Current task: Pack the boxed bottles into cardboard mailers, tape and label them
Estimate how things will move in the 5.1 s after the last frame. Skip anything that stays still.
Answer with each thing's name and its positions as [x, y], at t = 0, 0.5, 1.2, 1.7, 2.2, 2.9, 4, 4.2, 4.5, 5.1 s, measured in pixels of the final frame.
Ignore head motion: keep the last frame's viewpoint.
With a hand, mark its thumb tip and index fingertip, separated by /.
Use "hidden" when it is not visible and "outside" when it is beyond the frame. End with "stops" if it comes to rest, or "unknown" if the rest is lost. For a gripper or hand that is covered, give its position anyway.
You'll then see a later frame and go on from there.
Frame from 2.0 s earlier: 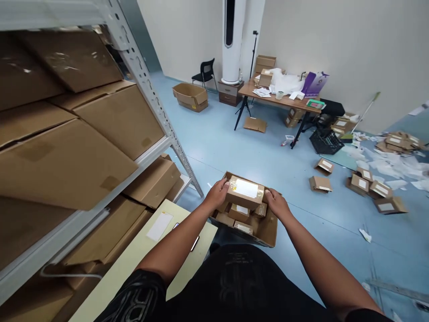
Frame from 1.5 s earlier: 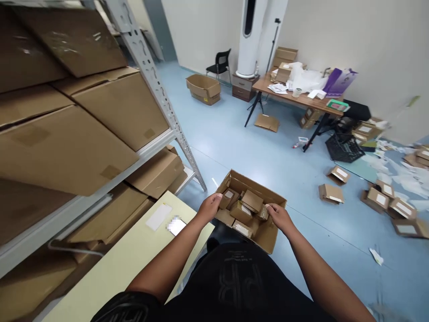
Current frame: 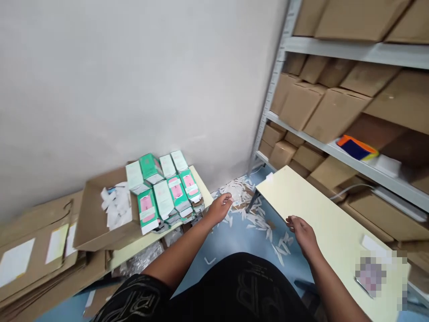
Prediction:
green and white bottle box: [150, 167] [150, 167] [150, 167] [148, 168] [148, 163] [206, 165] [313, 189] [311, 191] [312, 194] [315, 196]
left hand: [233, 199]/[233, 197] [188, 184]/[184, 182] [147, 177]/[143, 176] [147, 178]/[145, 174] [146, 174]/[140, 170] [201, 172]/[201, 167] [308, 184]/[305, 181] [314, 188]/[312, 182] [312, 191]/[316, 187] [314, 193]/[316, 191]
right hand: [291, 216]/[287, 219] [232, 181]/[231, 187] [158, 166]/[163, 170] [148, 169]/[154, 172] [147, 162]/[152, 165] [206, 155]/[210, 157] [309, 188]/[322, 190] [305, 192]/[316, 196] [303, 198]/[316, 198] [307, 199]/[315, 194]

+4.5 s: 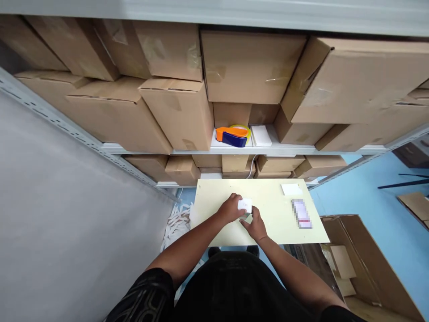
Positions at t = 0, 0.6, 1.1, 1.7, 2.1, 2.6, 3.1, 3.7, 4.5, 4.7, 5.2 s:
pink bottle: hidden hidden hidden hidden hidden [248, 209] [248, 206] [248, 201] [260, 204] [261, 202] [269, 201]
left hand: [244, 211]/[243, 201] [247, 212]/[246, 206] [247, 216]/[248, 205] [240, 189]/[241, 187] [243, 204]/[244, 199] [242, 209]/[246, 205] [248, 215]/[244, 206] [251, 209]/[246, 194] [256, 194]/[254, 187] [263, 197]/[258, 190] [274, 196]/[265, 189]
right hand: [242, 219]/[249, 205] [246, 216]/[246, 199] [246, 217]/[246, 200] [247, 207]/[247, 197] [244, 211]/[245, 203] [256, 209]/[249, 202] [248, 219]/[248, 202] [247, 216]/[248, 202] [271, 215]/[264, 203] [273, 217]/[265, 201] [281, 212]/[268, 204]

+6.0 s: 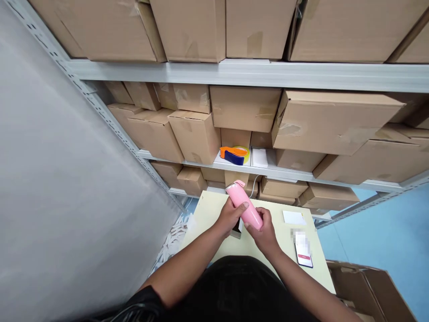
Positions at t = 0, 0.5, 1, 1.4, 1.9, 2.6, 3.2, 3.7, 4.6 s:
green and white bottle box: [236, 231] [236, 229] [237, 226] [237, 224] [237, 224] [240, 222] [239, 221] [239, 225] [240, 225]
pink bottle: [245, 206] [235, 207] [236, 211] [244, 197] [240, 213] [239, 221] hidden hidden hidden
left hand: [246, 202]/[242, 196] [242, 209]/[240, 195] [243, 219]/[241, 199] [229, 215]/[229, 209] [228, 219]/[226, 218] [231, 222]/[230, 220] [234, 217]/[235, 206] [233, 230]/[235, 223] [232, 237]/[238, 221]
right hand: [249, 220]/[254, 210] [249, 209]/[251, 201] [240, 200]/[242, 187] [251, 191]/[259, 178] [246, 212]/[251, 200] [242, 231]/[242, 219] [244, 235]/[241, 224] [244, 236]/[243, 226] [247, 237]/[247, 226]

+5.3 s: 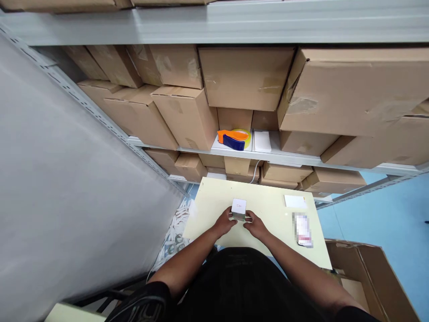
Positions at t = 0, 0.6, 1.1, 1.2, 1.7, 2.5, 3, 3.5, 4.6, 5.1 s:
green and white bottle box: [238, 211] [217, 188] stops
orange and blue tape dispenser: [234, 140] [234, 140] [234, 140] [234, 140] [230, 140] [264, 217] [267, 224] [271, 225] hidden hidden
left hand: [235, 221]/[235, 206] [214, 196]/[215, 186] [210, 195]/[209, 187] [206, 199]/[206, 193] [195, 236]/[196, 235] [214, 233]/[216, 232] [216, 234]/[218, 233] [210, 232]/[212, 230] outside unknown
right hand: [245, 224]/[243, 212] [219, 200]/[219, 189] [224, 189]/[225, 185] [229, 179]/[229, 175] [232, 145]/[235, 142] [265, 227]/[264, 224] [267, 232]/[267, 225] [251, 215]/[250, 211] outside outside

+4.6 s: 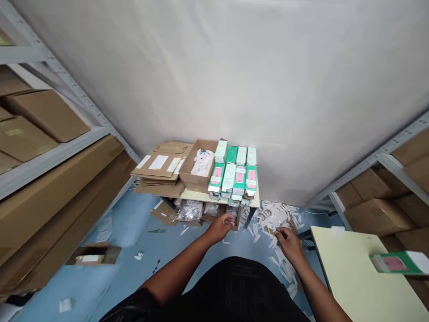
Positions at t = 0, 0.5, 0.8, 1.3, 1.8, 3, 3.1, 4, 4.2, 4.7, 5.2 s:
folding cardboard mailer with white patches: [161, 161] [161, 161] [161, 161] [157, 163] [151, 161] [284, 203] [306, 217] [401, 269] [410, 283] [420, 301] [416, 299]
left hand: [234, 224]/[235, 220] [191, 197]/[192, 194] [170, 183]/[170, 182] [139, 168]/[138, 165] [129, 162]/[130, 160] [264, 206]/[273, 216] [288, 219]/[299, 229] [374, 238]/[381, 228] [379, 249]/[394, 252] [395, 268]/[409, 276] [396, 269]/[409, 266]
right hand: [276, 232]/[275, 232] [228, 191]/[228, 192] [203, 174]/[203, 176] [171, 159]/[174, 160] [164, 155]/[169, 156] [301, 217]/[300, 217] [322, 235]/[319, 234] outside outside outside outside

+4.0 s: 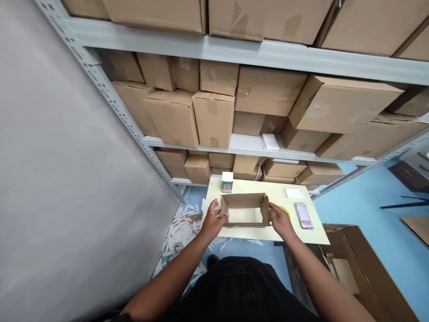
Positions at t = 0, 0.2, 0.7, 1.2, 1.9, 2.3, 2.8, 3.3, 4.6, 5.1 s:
orange and blue tape dispenser: [284, 214] [284, 214] [284, 214] [284, 214] [284, 214] [284, 214] [284, 214] [284, 214] [288, 212] [258, 201]
folding cardboard mailer with white patches: [245, 210] [250, 205] [256, 202] [255, 203] [255, 206] [256, 210] [255, 212] [254, 220] [254, 206] [251, 210]
left hand: [225, 214]/[218, 199] [231, 209]/[232, 198] [243, 209]/[245, 200] [242, 203]/[239, 193] [242, 205]/[242, 199] [242, 210]/[243, 203] [242, 214]/[242, 208] [240, 220]/[241, 213] [243, 206]/[247, 202] [241, 197]/[245, 200]
right hand: [270, 211]/[265, 203] [270, 207]/[268, 201] [272, 208]/[269, 200] [272, 206]/[268, 199] [270, 209]/[268, 200] [271, 213]/[269, 204] [268, 218]/[269, 207] [269, 224]/[268, 214] [293, 213]/[294, 217] [260, 196]/[265, 202]

